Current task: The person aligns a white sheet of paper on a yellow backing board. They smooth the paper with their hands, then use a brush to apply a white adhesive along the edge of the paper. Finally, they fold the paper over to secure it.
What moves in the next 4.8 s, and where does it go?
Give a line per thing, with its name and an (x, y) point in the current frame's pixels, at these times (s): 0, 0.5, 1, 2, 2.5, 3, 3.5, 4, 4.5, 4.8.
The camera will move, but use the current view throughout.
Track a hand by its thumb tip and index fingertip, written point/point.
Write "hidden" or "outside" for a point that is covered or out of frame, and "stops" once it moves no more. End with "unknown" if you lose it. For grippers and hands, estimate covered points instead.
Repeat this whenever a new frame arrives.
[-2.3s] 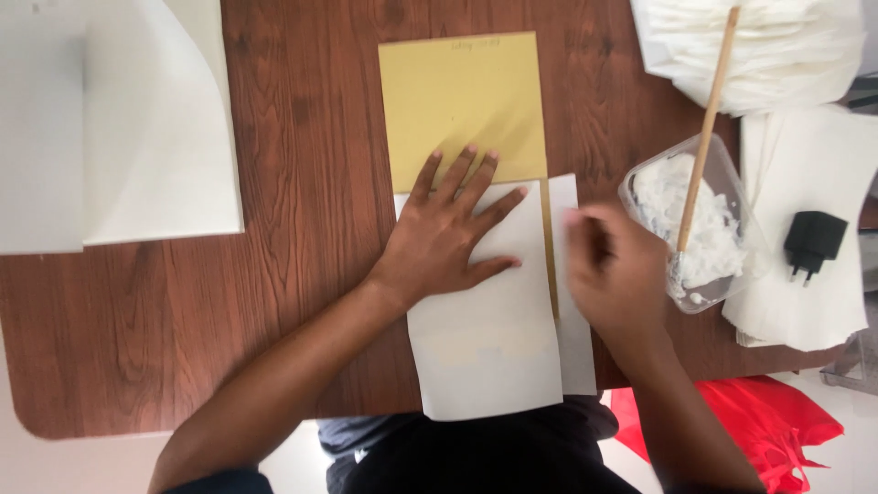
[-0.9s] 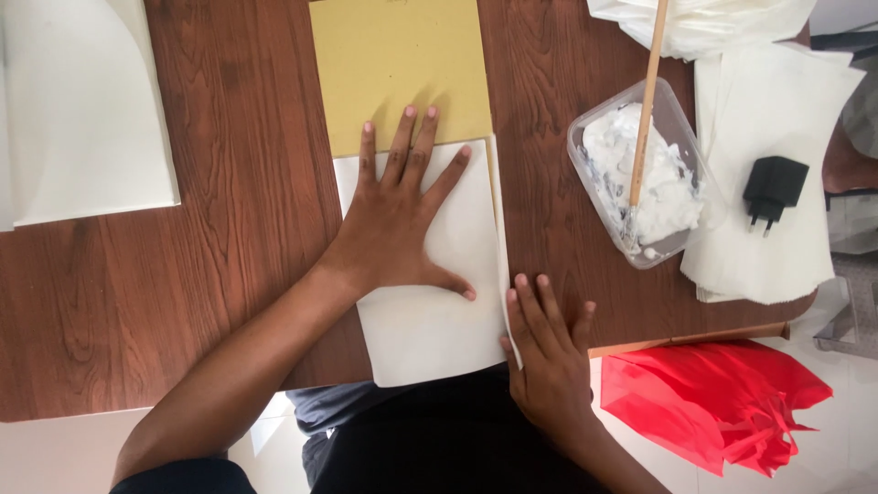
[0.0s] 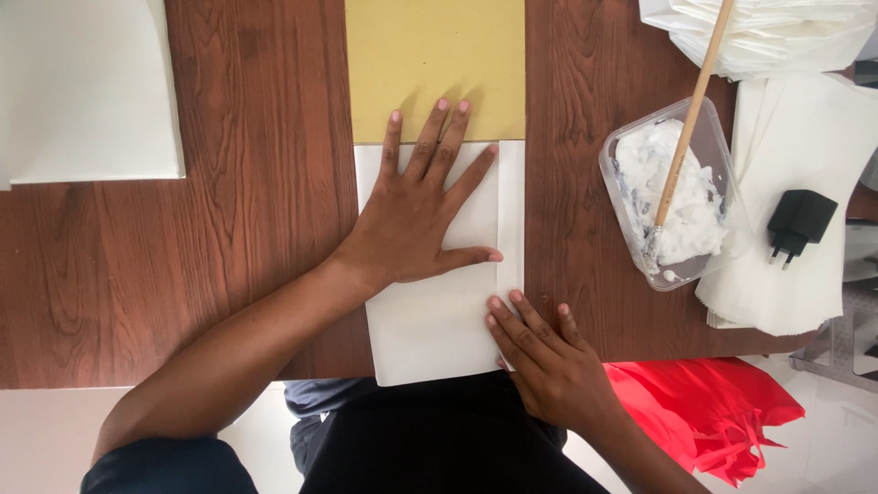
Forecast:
left hand: (507, 261)/(501, 141) (508, 258)/(516, 154) (508, 287)/(518, 156) (505, 255)/(500, 157) (500, 223)/(507, 142) (476, 183)/(506, 146) (476, 185)/(501, 148) (512, 239)/(502, 147) (501, 243)/(496, 153) (488, 227)/(489, 158)
right hand: (508, 354)/(486, 318) (509, 358)/(484, 326) (549, 365)/(537, 310) (505, 252)/(505, 185) (505, 255)/(493, 197) (481, 337)/(479, 265) (466, 448)/(477, 342) (497, 456)/(473, 399) (515, 233)/(512, 178) (511, 232)/(496, 182)

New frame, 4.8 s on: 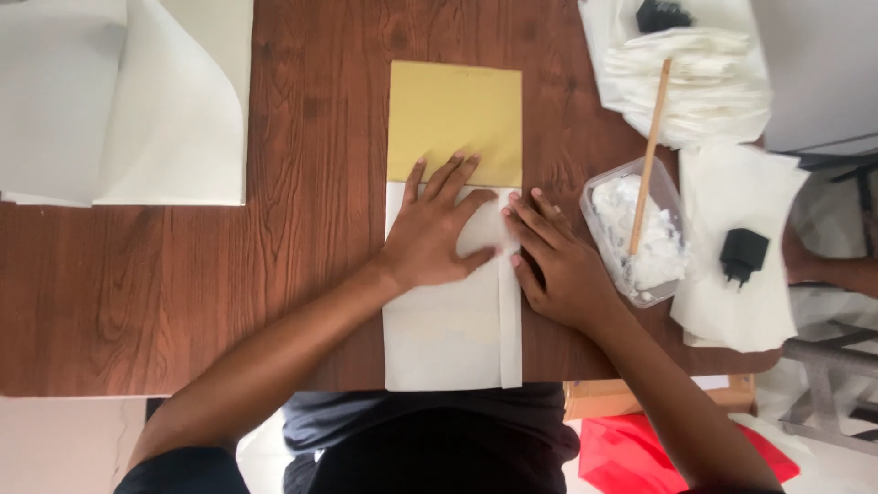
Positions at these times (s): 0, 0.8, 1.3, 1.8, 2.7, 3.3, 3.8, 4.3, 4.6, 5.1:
left hand: (493, 252)/(494, 197) (398, 371)/(427, 271) (391, 381)/(391, 355) (372, 428)/(358, 403) (397, 456)/(443, 356) (399, 242)/(414, 199) (392, 259)/(406, 200) (375, 354)/(401, 239) (344, 428)/(399, 325) (329, 485)/(372, 379)
right hand: (512, 255)/(499, 215) (510, 260)/(507, 212) (514, 258)/(508, 211) (511, 260)/(505, 212) (509, 258)/(506, 212) (507, 261)/(498, 219) (508, 270)/(467, 243) stops

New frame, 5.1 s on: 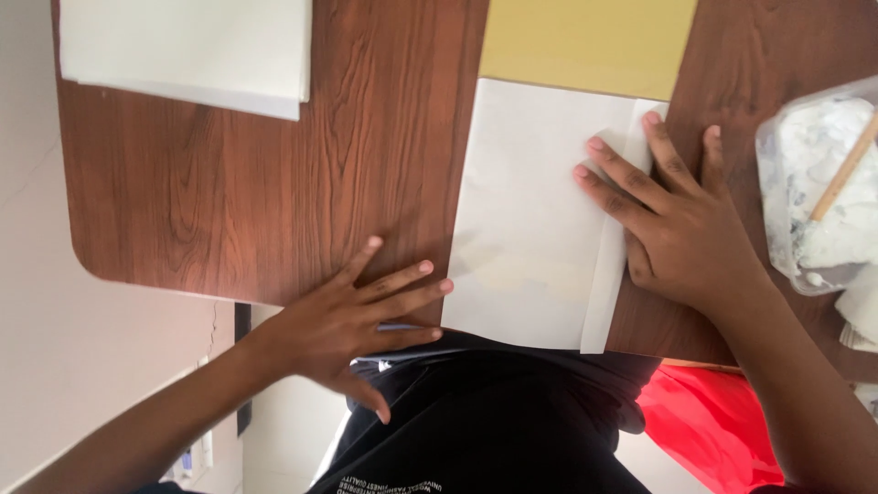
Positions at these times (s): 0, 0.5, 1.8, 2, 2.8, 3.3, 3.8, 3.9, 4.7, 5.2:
wooden-handled glue brush: (857, 154) (857, 154) (857, 154) (857, 154) (857, 154) (857, 154) (857, 154) (857, 154) outside outside
left hand: (387, 425)/(442, 332) (494, 205)/(508, 117) (598, 149)/(637, 108) (611, 161)/(633, 106) (615, 207)/(634, 101) (617, 151)/(619, 122) (589, 170)/(622, 126) (588, 173)/(621, 129) (587, 171)/(621, 121) (590, 174)/(616, 117)
right hand: (634, 219)/(579, 173) (634, 223)/(583, 177) (614, 219)/(638, 138) (604, 252)/(632, 166) (588, 409)/(575, 351) (570, 326)/(595, 281) (657, 283)/(665, 275) (733, 260)/(750, 257) outside outside

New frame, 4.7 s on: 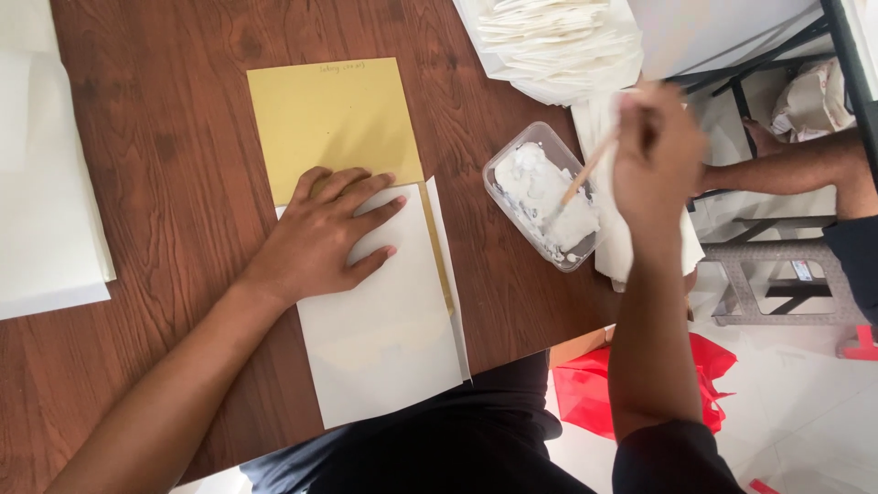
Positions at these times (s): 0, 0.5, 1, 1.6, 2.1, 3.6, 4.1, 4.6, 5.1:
wooden-handled glue brush: (601, 154) (728, 212) (508, 270) (509, 291) (516, 301) (521, 283) (520, 278) (522, 283) (529, 280)
left hand: (392, 246)/(398, 204) (394, 247)/(392, 203) (389, 251)/(391, 212) (382, 253)/(385, 216) (382, 253)/(384, 214) (406, 275)/(393, 205) (409, 281)/(396, 202) (411, 297)/(397, 204) (410, 301)/(396, 203)
right hand: (630, 97)/(623, 101) (684, 212)/(661, 213) (545, 282)/(552, 279) (495, 272)/(491, 257) (490, 263)/(493, 259) (492, 237)/(487, 254) (483, 235)/(480, 250) (486, 239)/(486, 263) (487, 242)/(489, 270)

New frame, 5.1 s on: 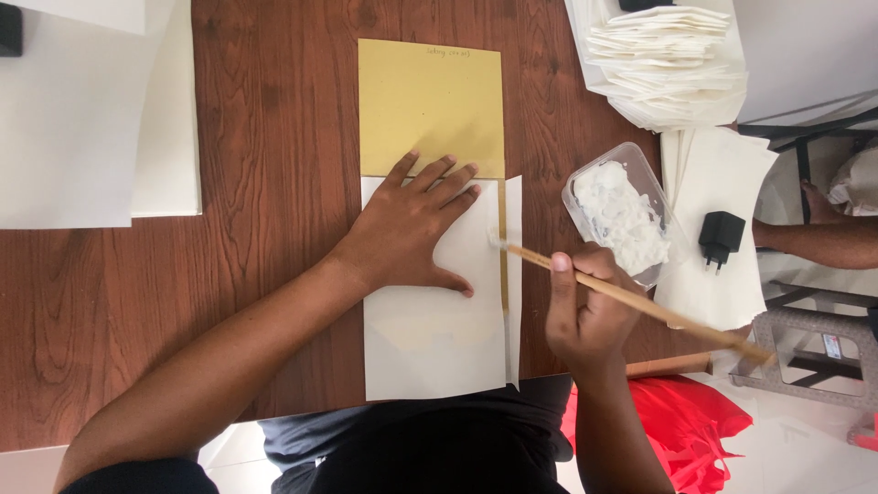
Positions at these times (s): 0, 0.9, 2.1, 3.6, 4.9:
wooden-handled glue brush: (630, 299) (616, 346) (551, 371) (594, 370) (670, 372)
left hand: (468, 295)/(475, 196) (470, 297)/(475, 197) (472, 305)/(472, 188) (472, 313)/(473, 191) (463, 335)/(476, 188)
right hand: (570, 253)/(564, 281) (568, 296)/(566, 306) (522, 340)/(531, 329) (559, 337)/(567, 331) (615, 326)/(590, 333)

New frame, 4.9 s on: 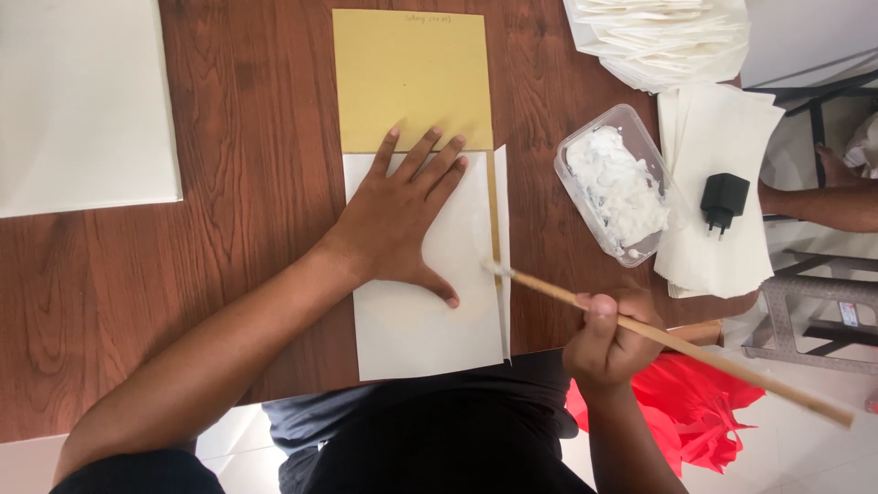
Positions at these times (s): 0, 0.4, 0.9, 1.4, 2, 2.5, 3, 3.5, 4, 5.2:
wooden-handled glue brush: (667, 340) (664, 356) (665, 362) (684, 383) (653, 410) (630, 426) (759, 279) (778, 297) (609, 412) (614, 430)
right hand: (608, 296)/(584, 305) (598, 308)/(583, 316) (595, 312)/(579, 317) (608, 329)/(590, 335) (602, 356)/(589, 362) (609, 401)/(585, 398) (727, 246)/(706, 254) (752, 259)/(726, 268) (614, 424)/(604, 409) (587, 397)/(578, 399)

